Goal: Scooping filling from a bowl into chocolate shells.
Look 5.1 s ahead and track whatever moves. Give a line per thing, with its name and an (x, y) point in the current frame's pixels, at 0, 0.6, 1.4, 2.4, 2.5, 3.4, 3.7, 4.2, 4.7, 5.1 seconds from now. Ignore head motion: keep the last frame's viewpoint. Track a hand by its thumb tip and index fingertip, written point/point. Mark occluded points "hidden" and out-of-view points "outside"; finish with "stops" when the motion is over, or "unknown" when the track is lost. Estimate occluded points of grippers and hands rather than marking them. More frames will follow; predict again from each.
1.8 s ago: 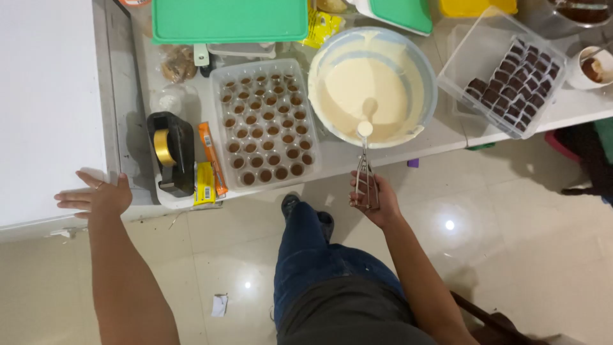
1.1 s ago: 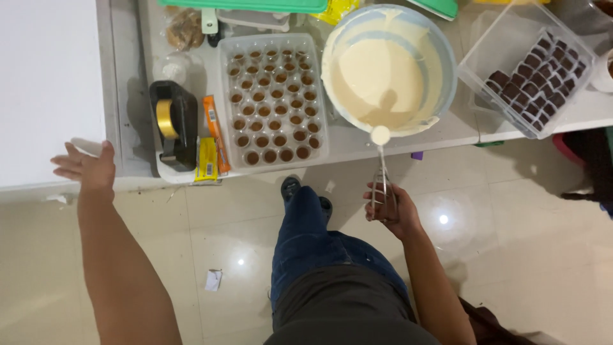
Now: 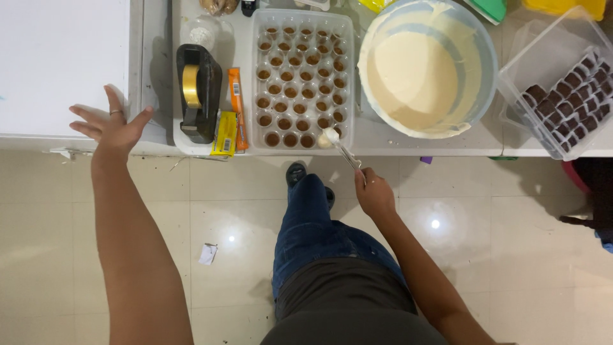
small metal cookie scoop: (351, 158) (350, 160) (349, 162) (353, 163) (354, 163) (347, 176) (348, 173) (386, 148) (413, 92) (431, 98)
right hand: (357, 172)/(360, 176) (357, 172)/(361, 173) (358, 174)/(360, 175) (363, 172)/(360, 184) (365, 172)/(360, 188) (364, 176)/(342, 189) (365, 176)/(342, 186) (398, 157)/(376, 163) (422, 86)/(417, 101) (449, 104)/(429, 114)

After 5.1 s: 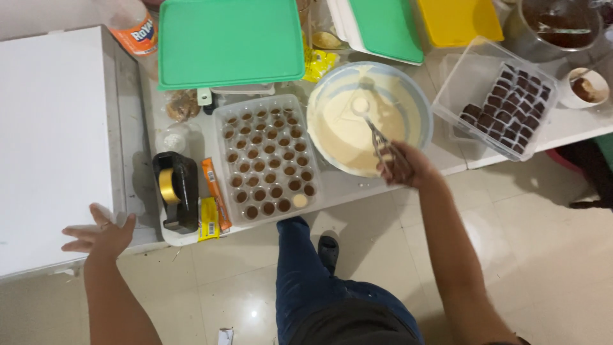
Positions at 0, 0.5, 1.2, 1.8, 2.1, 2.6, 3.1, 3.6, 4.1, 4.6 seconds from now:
small metal cookie scoop: (378, 140) (385, 191) (405, 222) (336, 211) (313, 213) stops
left hand: (134, 214)/(95, 207) (129, 213)/(87, 204) (123, 210)/(79, 202) (129, 206)/(87, 201) stops
right hand: (395, 141)/(382, 153) (397, 197)/(378, 204) (419, 228)/(399, 234) (350, 212)/(338, 223) (324, 224)/(326, 225) stops

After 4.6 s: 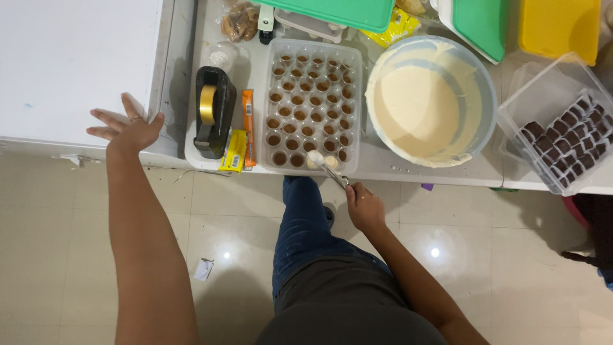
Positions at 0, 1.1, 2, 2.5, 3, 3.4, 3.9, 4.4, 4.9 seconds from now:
small metal cookie scoop: (337, 178) (339, 181) (339, 189) (344, 188) (444, 113) (406, 116) (434, 138) (419, 179) (432, 206)
right hand: (347, 187)/(351, 192) (354, 183)/(343, 199) (354, 189)/(331, 207) (361, 187)/(338, 206) (460, 120)/(445, 132) (418, 113)/(406, 125) (452, 149)/(427, 154) (432, 191)/(408, 189) (442, 218)/(419, 213)

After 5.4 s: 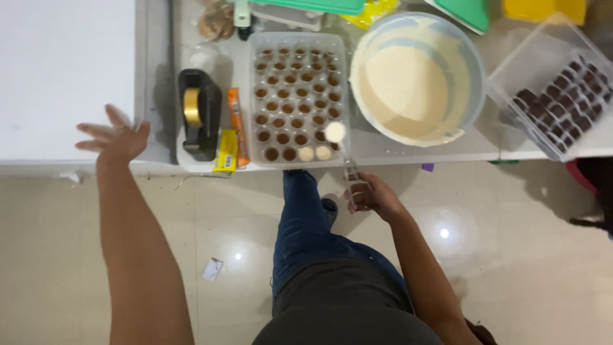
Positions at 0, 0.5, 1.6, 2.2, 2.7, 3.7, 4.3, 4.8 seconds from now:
small metal cookie scoop: (350, 168) (316, 168) stops
right hand: (365, 172)/(349, 180) (324, 178)/(329, 179) stops

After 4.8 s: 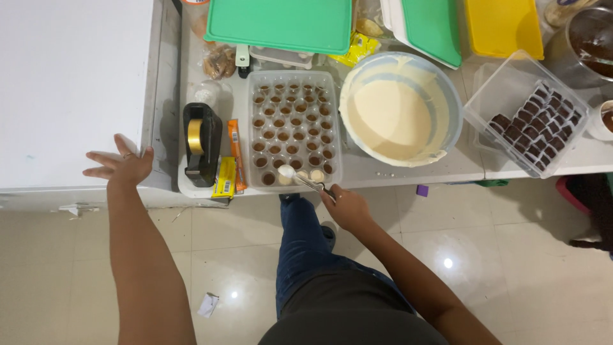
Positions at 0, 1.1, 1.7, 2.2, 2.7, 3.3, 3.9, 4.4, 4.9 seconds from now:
small metal cookie scoop: (313, 186) (313, 184) (315, 185) (311, 188) (311, 187) (314, 186) (314, 203) (348, 179) (396, 128)
right hand: (321, 193)/(333, 198) (322, 192)/(332, 195) (324, 193)/(334, 199) (320, 196)/(332, 195) (320, 195)/(333, 198) (323, 189)/(329, 202) (326, 195)/(317, 222) (365, 181)/(350, 200) (398, 121)/(396, 138)

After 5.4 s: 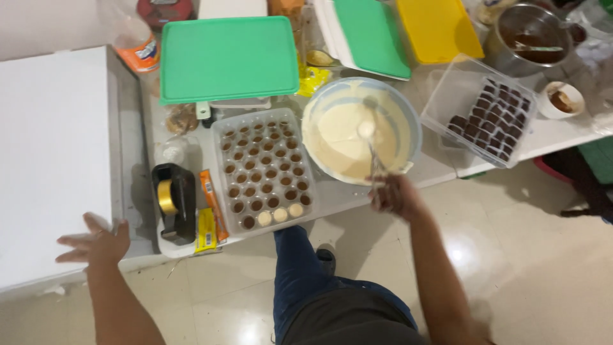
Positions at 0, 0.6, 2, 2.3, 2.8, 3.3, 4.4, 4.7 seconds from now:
small metal cookie scoop: (376, 166) (374, 196) (355, 192) (314, 212) (271, 228) stops
right hand: (387, 176)/(367, 183) (386, 206)/(363, 206) (367, 198)/(344, 200) (326, 212)/(309, 221) (283, 235)/(288, 230) (283, 237)/(295, 236) stops

